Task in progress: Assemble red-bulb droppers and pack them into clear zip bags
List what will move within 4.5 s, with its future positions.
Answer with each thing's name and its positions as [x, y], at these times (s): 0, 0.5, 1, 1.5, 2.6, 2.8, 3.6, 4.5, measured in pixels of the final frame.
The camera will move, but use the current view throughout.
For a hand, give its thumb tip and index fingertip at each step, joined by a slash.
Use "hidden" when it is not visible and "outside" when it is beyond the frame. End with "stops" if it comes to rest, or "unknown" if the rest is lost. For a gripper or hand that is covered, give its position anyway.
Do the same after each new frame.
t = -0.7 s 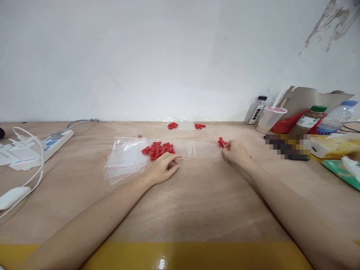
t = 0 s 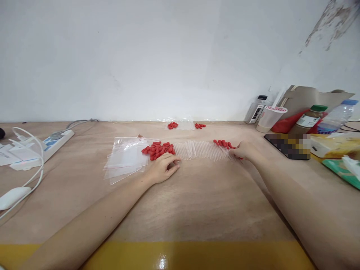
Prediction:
red rubber bulb: [237, 148] [237, 148] [237, 149] [190, 155] [179, 160] [180, 165] [179, 170] [229, 142]
clear glass dropper tube: hidden hidden hidden hidden [189, 162] [189, 165] [188, 169] [232, 153]
left hand: [178, 166]/[182, 161] [178, 166]/[182, 162] [179, 166]/[182, 164] [182, 161]/[185, 153] [181, 163]/[184, 160] [183, 167]/[185, 166] [186, 171]/[187, 170] [181, 166]/[185, 156]
right hand: [231, 153]/[236, 155] [238, 142]/[240, 147] [236, 149]/[239, 151] [194, 153]/[200, 153] [192, 164]/[185, 164] [193, 166]/[187, 168] [190, 170]/[186, 172] [230, 151]/[231, 152]

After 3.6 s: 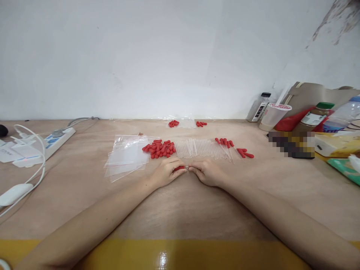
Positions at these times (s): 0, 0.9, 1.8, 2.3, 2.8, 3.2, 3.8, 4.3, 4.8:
red rubber bulb: [179, 168] [230, 141] hidden hidden hidden hidden hidden hidden hidden
clear glass dropper tube: [189, 167] [233, 152] hidden hidden hidden hidden hidden hidden hidden
red rubber bulb: [241, 153] [241, 153] [241, 153] [241, 153] [242, 154] [220, 148] [179, 157] stops
left hand: [186, 170]/[187, 169] [182, 164]/[186, 154] [182, 166]/[186, 160] [183, 166]/[186, 160] [183, 166]/[187, 161] [184, 165]/[187, 157] [183, 160]/[185, 156] [184, 161]/[181, 157] [183, 160]/[185, 159]
right hand: [191, 169]/[187, 170] [232, 149]/[232, 150] [227, 144]/[233, 152] [235, 146]/[243, 151] [237, 151]/[244, 154] [218, 145]/[221, 149] [195, 151]/[195, 145] [194, 147]/[197, 138] [201, 157]/[196, 158]

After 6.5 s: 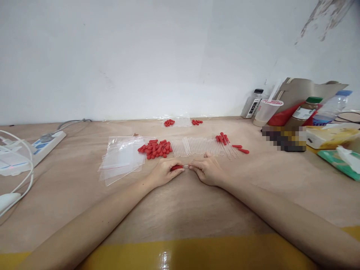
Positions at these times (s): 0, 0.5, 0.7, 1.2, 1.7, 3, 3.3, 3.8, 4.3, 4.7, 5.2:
red rubber bulb: [177, 167] [217, 126] [222, 133] stops
clear glass dropper tube: [188, 167] [224, 138] [227, 144] stops
red rubber bulb: [237, 146] [237, 146] [237, 146] [237, 146] [238, 144] [200, 157] [197, 158] [196, 159] [195, 163] stops
left hand: [184, 169]/[185, 168] [179, 164]/[180, 151] [179, 165]/[182, 154] [176, 161]/[179, 158] [173, 157]/[170, 156] unknown
right hand: [191, 166]/[189, 169] [222, 138]/[219, 141] [225, 141]/[225, 142] [233, 138]/[236, 140] [234, 143]/[238, 145] [200, 158]/[195, 157] [198, 160]/[194, 160] [195, 162]/[192, 161] [195, 164]/[190, 164] [192, 167]/[190, 166] [191, 165]/[187, 163]

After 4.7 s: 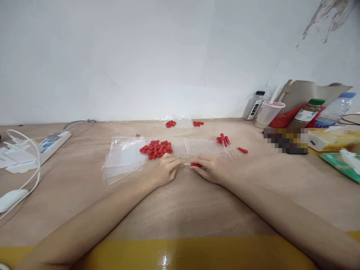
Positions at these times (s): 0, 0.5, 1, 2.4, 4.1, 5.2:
red rubber bulb: [196, 165] [195, 163] [232, 127] [229, 139] stops
clear glass dropper tube: [186, 164] [185, 163] [225, 140] [233, 151] stops
red rubber bulb: [243, 150] [243, 150] [243, 150] hidden [241, 148] [191, 159]
clear glass dropper tube: hidden hidden hidden hidden [185, 144] [182, 158]
left hand: [179, 164]/[185, 165] [184, 164]/[187, 164] [184, 165]/[188, 158] [185, 167]/[188, 166] [184, 145]/[181, 151] [172, 161]/[180, 158]
right hand: [193, 167]/[191, 166] [192, 166]/[188, 164] [225, 129]/[228, 125] [236, 143]/[232, 139] [233, 147]/[238, 146] [191, 162]/[185, 158]

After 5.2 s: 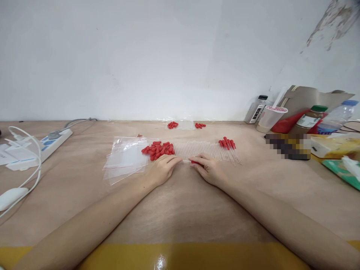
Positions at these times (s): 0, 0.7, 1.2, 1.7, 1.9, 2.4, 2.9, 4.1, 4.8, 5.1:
red rubber bulb: [195, 162] [194, 166] [194, 168] [193, 164] [199, 155] [234, 135] [227, 140] hidden hidden hidden
clear glass dropper tube: [184, 160] [185, 164] [185, 167] [184, 164] [188, 159] [235, 148] [233, 151] hidden hidden hidden
red rubber bulb: hidden hidden hidden hidden hidden hidden hidden hidden [173, 161] [178, 156]
clear glass dropper tube: hidden hidden hidden hidden hidden hidden hidden [219, 150] [193, 156] [189, 157]
left hand: [174, 163]/[182, 160] [171, 165]/[187, 162] [175, 167]/[187, 165] [177, 166]/[188, 164] [183, 168]/[189, 159] [183, 166]/[185, 163] [180, 165]/[182, 161] [169, 153]/[173, 151] [171, 154]/[173, 155] [179, 159]/[183, 154]
right hand: [194, 165]/[187, 160] [194, 168]/[188, 166] [191, 171]/[188, 169] [191, 167]/[186, 165] [192, 158]/[193, 150] [231, 135]/[233, 134] [225, 140]/[228, 141] [219, 147]/[225, 153] [198, 160]/[191, 155] [196, 161]/[189, 159]

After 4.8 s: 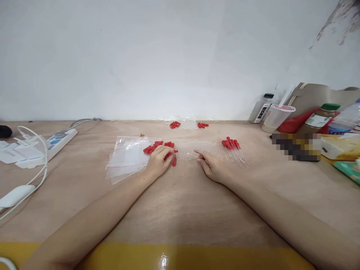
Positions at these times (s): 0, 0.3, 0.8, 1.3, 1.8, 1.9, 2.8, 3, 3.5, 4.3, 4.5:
red rubber bulb: [174, 161] [180, 156] [181, 161] [181, 165] [183, 163] [205, 136] [223, 142] [222, 142] [222, 142] hidden hidden
clear glass dropper tube: [195, 156] [191, 157] [191, 161] [192, 164] [194, 163] [214, 145] [229, 151] [229, 152] [229, 152] hidden hidden
left hand: [173, 154]/[174, 154] [181, 158]/[185, 154] [184, 162]/[186, 162] [185, 167]/[187, 166] [185, 166]/[187, 160] [180, 161]/[179, 153] [173, 159]/[169, 157] stops
right hand: [200, 160]/[193, 155] [198, 161]/[191, 159] [196, 163]/[191, 163] [198, 164]/[192, 165] [197, 162]/[196, 165] [214, 147]/[213, 149] [228, 146]/[231, 147] [234, 152]/[238, 152] [229, 145]/[236, 149] [223, 150]/[224, 152] [223, 151]/[225, 155]

